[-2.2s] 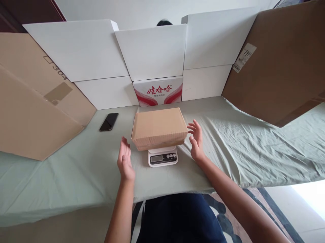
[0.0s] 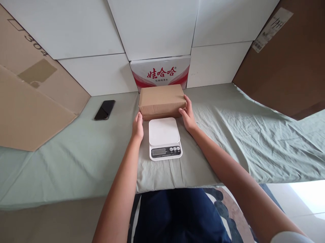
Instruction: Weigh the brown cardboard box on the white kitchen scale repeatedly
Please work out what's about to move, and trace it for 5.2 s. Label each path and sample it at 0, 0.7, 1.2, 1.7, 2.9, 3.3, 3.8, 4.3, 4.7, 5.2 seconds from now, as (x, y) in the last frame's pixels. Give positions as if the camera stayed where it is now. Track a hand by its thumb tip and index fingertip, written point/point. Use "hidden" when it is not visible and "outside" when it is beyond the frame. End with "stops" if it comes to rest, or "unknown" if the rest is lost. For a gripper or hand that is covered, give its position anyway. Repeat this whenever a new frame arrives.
small brown cardboard box: (162, 102) (162, 102) (161, 94) (163, 118) (165, 118) (162, 98) (161, 102) (161, 101) (161, 98) (161, 120)
left hand: (140, 112)/(145, 108) (140, 113)/(145, 108) (136, 118)/(140, 107) (131, 151)/(135, 131) (129, 148)/(137, 130) (135, 111)/(143, 105) (110, 113)/(118, 106) (135, 113)/(140, 108) (130, 128)/(134, 115) (128, 152)/(132, 134)
right hand: (180, 108)/(183, 95) (179, 108)/(184, 94) (183, 113)/(190, 92) (188, 136)/(198, 114) (190, 133)/(197, 110) (180, 108)/(188, 89) (194, 103)/(205, 90) (181, 109)/(184, 95) (187, 120)/(193, 97) (188, 136)/(191, 116)

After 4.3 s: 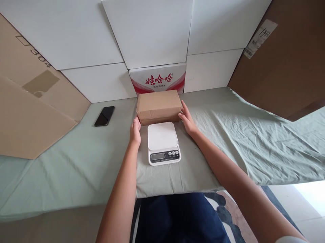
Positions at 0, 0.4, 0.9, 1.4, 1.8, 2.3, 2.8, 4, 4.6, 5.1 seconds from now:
small brown cardboard box: (159, 107) (158, 104) (159, 125) (159, 125) (159, 125) (159, 125) (160, 106) stops
left hand: (134, 118)/(139, 113) (129, 134)/(133, 120) (127, 158)/(131, 139) (117, 159)/(122, 139) (108, 159)/(115, 140) (117, 157)/(125, 139) (126, 133)/(135, 120) (125, 116)/(130, 111) (132, 116)/(138, 113) (135, 118)/(139, 112)
right hand: (179, 113)/(181, 100) (184, 124)/(189, 103) (185, 140)/(188, 120) (195, 131)/(200, 115) (204, 126)/(209, 112) (195, 129)/(192, 117) (188, 120)/(191, 99) (182, 113)/(182, 102) (181, 113)/(182, 102) (180, 116)/(183, 99)

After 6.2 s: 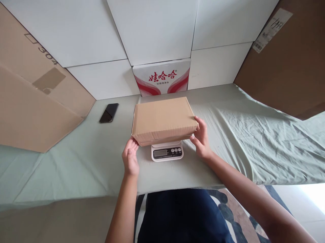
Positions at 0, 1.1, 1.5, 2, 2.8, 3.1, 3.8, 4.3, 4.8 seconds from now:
small brown cardboard box: (165, 121) (164, 121) (164, 121) (164, 121) (165, 121) (162, 98) (163, 104) stops
left hand: (128, 148)/(135, 135) (115, 146)/(127, 133) (116, 146)/(127, 132) (117, 145)/(127, 132) (132, 142)/(137, 134) (133, 116)/(138, 111) (110, 120)/(120, 111) (133, 114)/(139, 110) (138, 113)/(143, 111)
right hand: (190, 137)/(194, 118) (203, 126)/(209, 110) (202, 126)/(205, 112) (201, 126)/(202, 113) (193, 132)/(193, 113) (186, 115)/(190, 96) (191, 107)/(195, 98) (184, 110)/(186, 99) (182, 110)/(183, 100)

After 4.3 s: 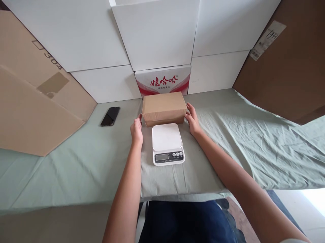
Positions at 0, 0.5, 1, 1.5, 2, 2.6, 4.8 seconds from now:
small brown cardboard box: (165, 109) (164, 109) (164, 109) (164, 108) (168, 122) (166, 126) (164, 109)
left hand: (134, 118)/(141, 114) (139, 116)/(145, 115) (140, 117)/(145, 115) (141, 116)/(144, 114) (136, 150)/(140, 136) (135, 150)/(136, 139) (134, 116)/(138, 113)
right hand: (185, 114)/(187, 104) (183, 115)/(184, 104) (183, 115)/(183, 105) (182, 117)/(185, 100) (193, 142)/(204, 121) (191, 143)/(197, 121) unknown

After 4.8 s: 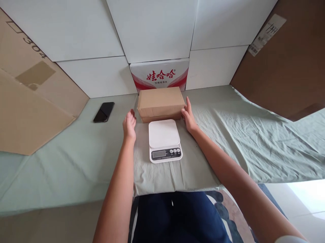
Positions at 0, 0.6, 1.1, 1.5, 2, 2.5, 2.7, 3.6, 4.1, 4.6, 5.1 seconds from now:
small brown cardboard box: (161, 104) (162, 102) (163, 120) (164, 122) (163, 121) (160, 101) (160, 104) (161, 105) (160, 109) (164, 121) (165, 121)
left hand: (129, 112)/(134, 108) (130, 129)/(135, 117) (129, 143)/(134, 131) (131, 147)/(133, 134) (131, 148)/(137, 136) (135, 112)/(141, 111) (137, 114)/(142, 112) (137, 115)/(142, 112) (128, 138)/(133, 125) (131, 149)/(136, 136) (132, 148)/(137, 136)

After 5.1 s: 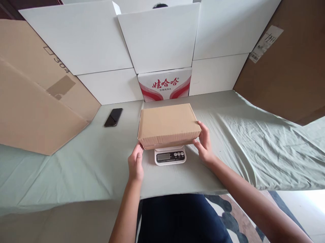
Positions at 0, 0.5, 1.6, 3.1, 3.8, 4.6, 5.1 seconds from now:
small brown cardboard box: (169, 126) (169, 126) (170, 117) (166, 109) (166, 109) (165, 112) (169, 126)
left hand: (139, 151)/(143, 139) (136, 150)/(139, 138) (137, 143)/(142, 131) (142, 117)/(147, 116) (143, 117)/(147, 115) (136, 139)/(140, 126) (137, 159)/(142, 144)
right hand: (193, 140)/(196, 123) (197, 138)/(203, 119) (198, 130)/(199, 110) (183, 114)/(184, 104) (182, 115)/(184, 104) (189, 131)/(195, 111) (193, 146)/(199, 125)

